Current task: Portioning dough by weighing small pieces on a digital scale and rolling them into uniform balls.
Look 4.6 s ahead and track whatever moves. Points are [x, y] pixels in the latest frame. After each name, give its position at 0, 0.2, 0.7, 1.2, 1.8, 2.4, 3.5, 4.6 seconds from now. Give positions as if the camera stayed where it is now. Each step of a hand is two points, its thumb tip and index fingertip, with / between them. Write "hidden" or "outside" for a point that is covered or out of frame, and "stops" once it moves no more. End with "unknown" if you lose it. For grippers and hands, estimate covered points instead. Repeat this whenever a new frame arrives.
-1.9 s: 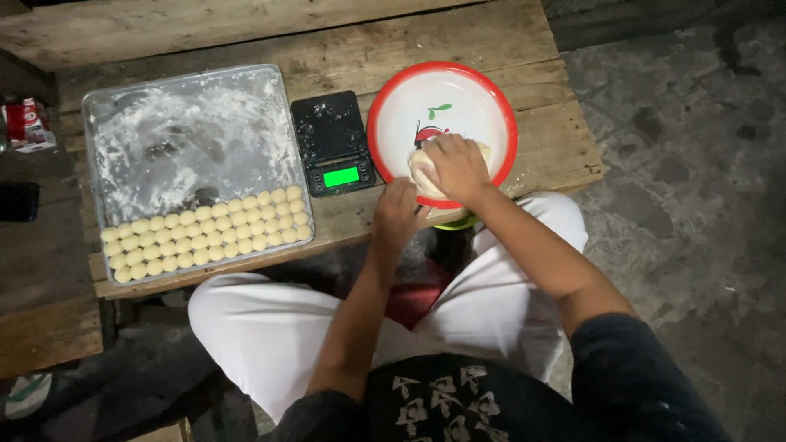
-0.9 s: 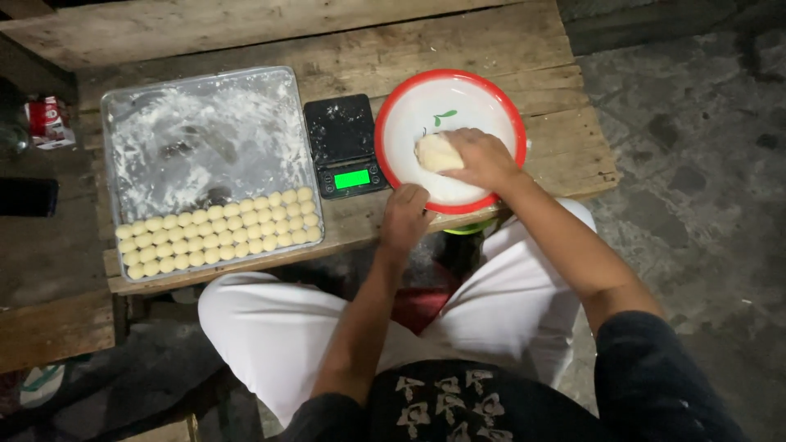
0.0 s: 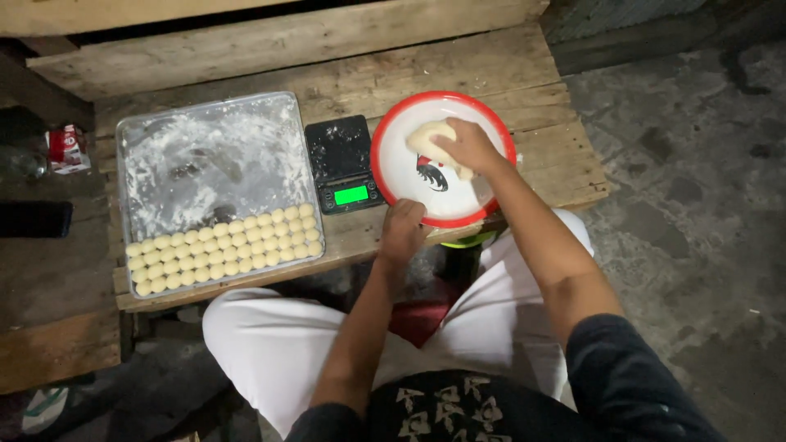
large lump of dough: [435, 142] [429, 157] [440, 162] [438, 160] [447, 159] [440, 158] stops
left hand: [431, 224]/[424, 216] [431, 224]/[423, 216] [425, 226]/[419, 209] [448, 240]/[430, 218] [442, 176]/[441, 137] [469, 162]/[472, 141] [467, 157]/[458, 134] [475, 168]/[460, 134]
right hand: [432, 142]/[442, 127] [428, 146]/[447, 109] [428, 231]/[424, 207] [440, 187]/[458, 139] [456, 183]/[454, 162] [471, 176]/[470, 159] [470, 173]/[472, 159] [473, 172]/[477, 161]

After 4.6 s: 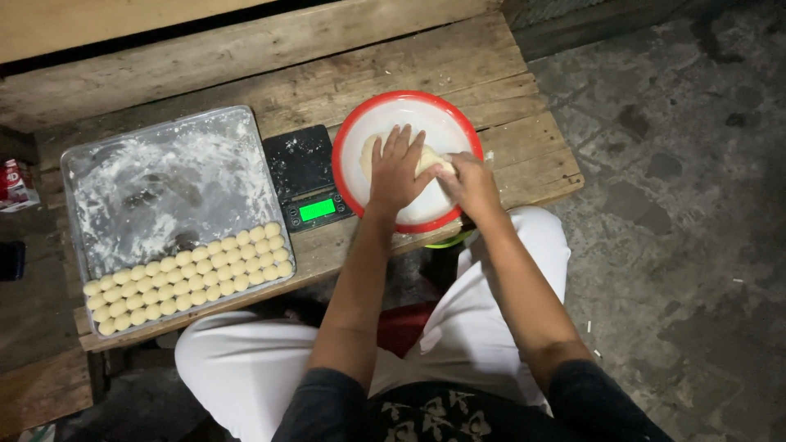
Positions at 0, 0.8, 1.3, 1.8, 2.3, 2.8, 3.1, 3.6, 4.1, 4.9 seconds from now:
small dough piece: hidden hidden hidden [468, 195] [464, 166] [438, 180] [353, 171] [308, 165] [300, 168] [300, 168]
left hand: [441, 168]/[423, 133] [440, 168]/[421, 133] [441, 169]/[421, 134] [446, 175]/[419, 135] [431, 149]/[427, 121] [437, 177]/[438, 172] [361, 173]/[357, 166] [316, 175]/[301, 151] [364, 286]/[362, 279] [353, 266]/[348, 260]
right hand: [439, 173]/[442, 160] [444, 169]/[451, 142] [455, 177]/[453, 167] [474, 199]/[471, 202] [475, 169]/[461, 160] [461, 182]/[450, 148] [465, 170]/[501, 137] [401, 231]/[404, 189] [404, 230]/[400, 191] [459, 179]/[463, 177]

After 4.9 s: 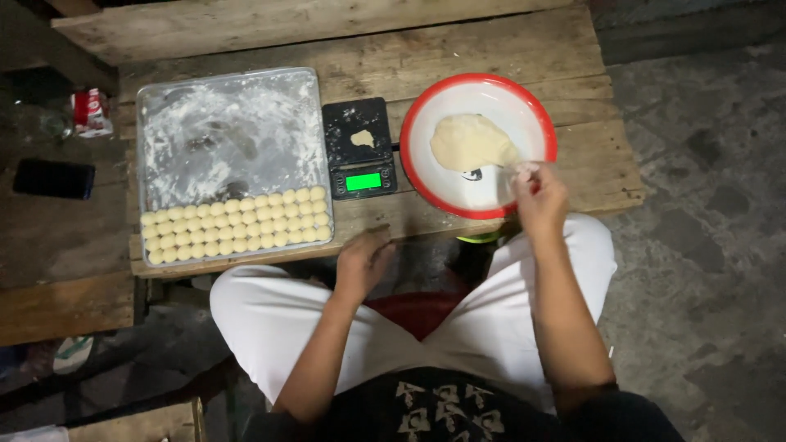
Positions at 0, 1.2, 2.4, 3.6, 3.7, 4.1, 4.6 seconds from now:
small dough piece: hidden hidden [525, 167] [554, 142] [532, 141] [481, 153] [378, 133]
left hand: [394, 245]/[390, 239] [463, 176]/[464, 171] [500, 186]/[519, 155] [498, 176]/[506, 134] [490, 158]/[489, 122] [478, 157]/[475, 148] [373, 138]/[374, 136]
right hand: [517, 176]/[521, 175] [500, 157]/[510, 165] [524, 174]/[526, 170] [579, 149]/[559, 150] [566, 146]/[541, 138] [487, 179]/[484, 154] [515, 157]/[537, 132]

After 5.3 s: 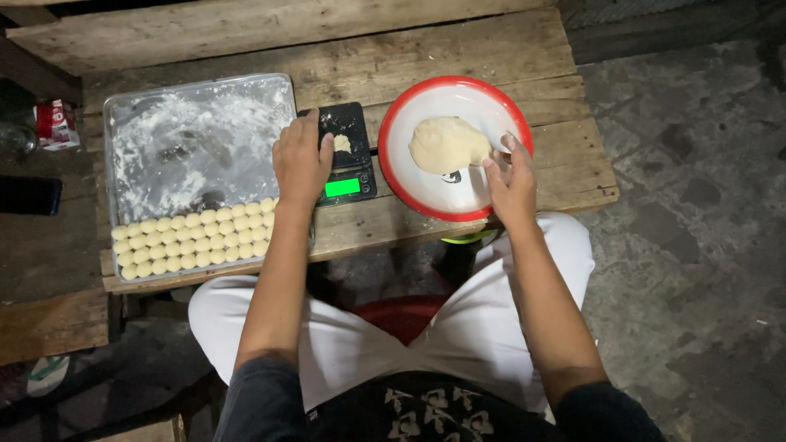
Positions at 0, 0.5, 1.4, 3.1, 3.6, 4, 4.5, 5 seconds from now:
left hand: [330, 135]/[317, 110] [335, 146]/[328, 127] [413, 188]/[416, 179] [338, 134]/[328, 123] unknown
right hand: [486, 163]/[506, 138] [476, 168]/[486, 147] [422, 194]/[426, 172] [455, 172]/[454, 163] [473, 166]/[479, 151] [480, 152]/[481, 154] [478, 156]/[507, 129] [519, 144]/[525, 128]

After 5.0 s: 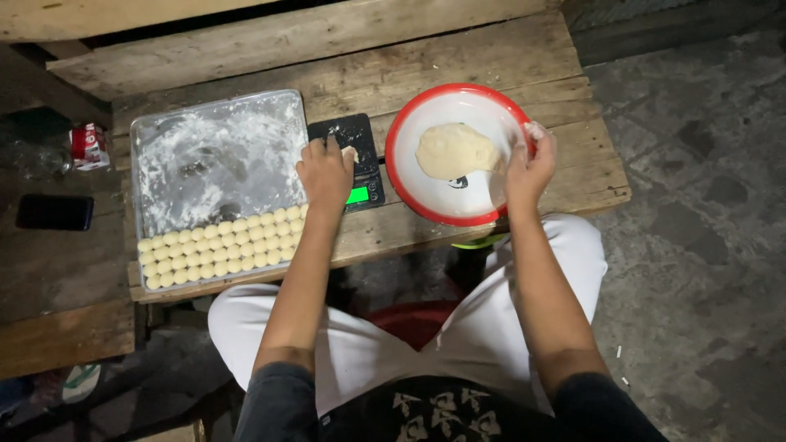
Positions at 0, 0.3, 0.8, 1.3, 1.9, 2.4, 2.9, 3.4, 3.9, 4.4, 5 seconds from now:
small dough piece: [351, 153] [349, 153] hidden hidden hidden hidden hidden [442, 265] hidden hidden hidden
left hand: [353, 154]/[333, 139] [354, 153]/[346, 154] [429, 236]/[444, 227] [370, 273]/[415, 237] [367, 274]/[410, 254] [362, 287]/[390, 256] [367, 292]/[413, 263] [283, 407]/[253, 351] [391, 292]/[412, 263] [394, 336]/[384, 274] [380, 402]/[372, 332]
right hand: [518, 143]/[523, 128] [508, 142]/[513, 129] [444, 219]/[443, 174] [419, 380]/[413, 251] [387, 342]/[407, 259] [386, 416]/[367, 290] [415, 258]/[430, 223] [444, 233]/[437, 225] [392, 317]/[420, 247] [394, 280]/[431, 247] [404, 335]/[420, 258]

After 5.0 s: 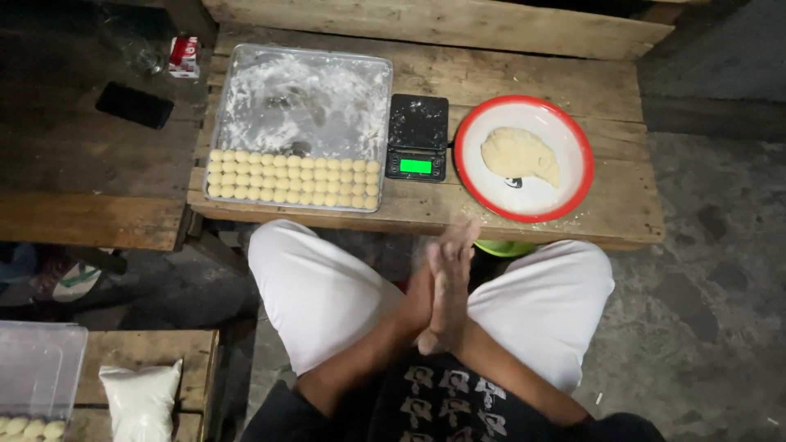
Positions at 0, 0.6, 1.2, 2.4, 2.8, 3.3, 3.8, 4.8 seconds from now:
large lump of dough: [519, 155] [519, 155] [519, 155] [519, 155] [519, 155] [529, 164] stops
small dough piece: hidden hidden [361, 147] hidden [384, 167] stops
left hand: [425, 339]/[443, 269] [459, 259]/[470, 240] [370, 151]/[361, 140] [378, 160]/[382, 154] [465, 194]/[461, 195] [482, 212]/[487, 216] [495, 227]/[502, 220] [521, 233]/[527, 222]
right hand: [454, 294]/[488, 230] [466, 254]/[507, 196] [581, 227]/[597, 203] [539, 222]/[555, 199] [548, 188]/[558, 175] [546, 186]/[550, 183] [544, 189]/[554, 176] [552, 194]/[560, 186]

